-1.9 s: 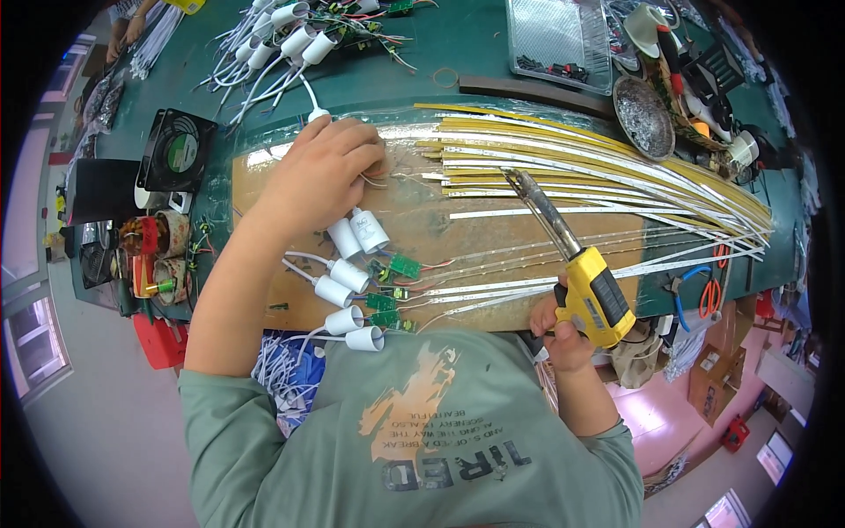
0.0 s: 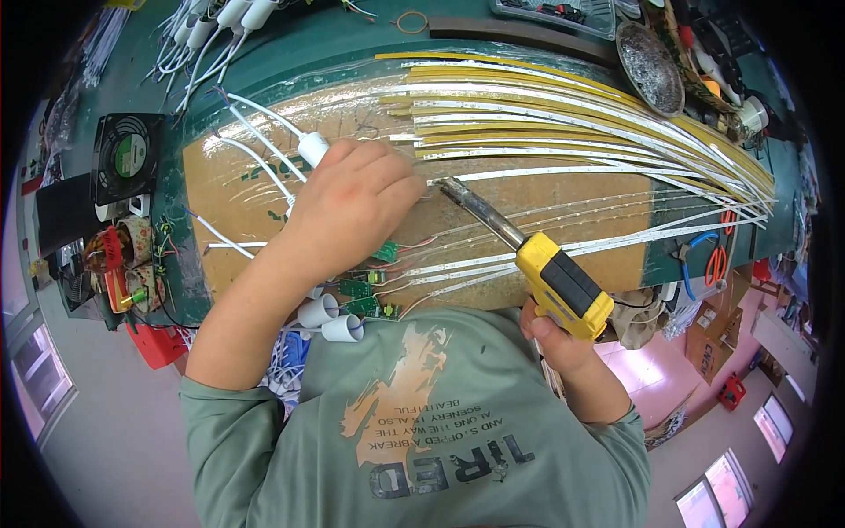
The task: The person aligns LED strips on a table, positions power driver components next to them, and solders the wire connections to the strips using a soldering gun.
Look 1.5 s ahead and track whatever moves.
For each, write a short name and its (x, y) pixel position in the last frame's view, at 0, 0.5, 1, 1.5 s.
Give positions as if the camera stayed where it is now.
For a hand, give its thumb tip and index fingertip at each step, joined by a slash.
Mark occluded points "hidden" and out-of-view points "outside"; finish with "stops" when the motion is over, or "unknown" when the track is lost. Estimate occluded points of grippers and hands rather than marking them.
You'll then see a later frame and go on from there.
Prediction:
right hand: (526, 326)/(531, 277) (525, 325)/(531, 285) (524, 325)/(530, 280) (524, 326)/(528, 295)

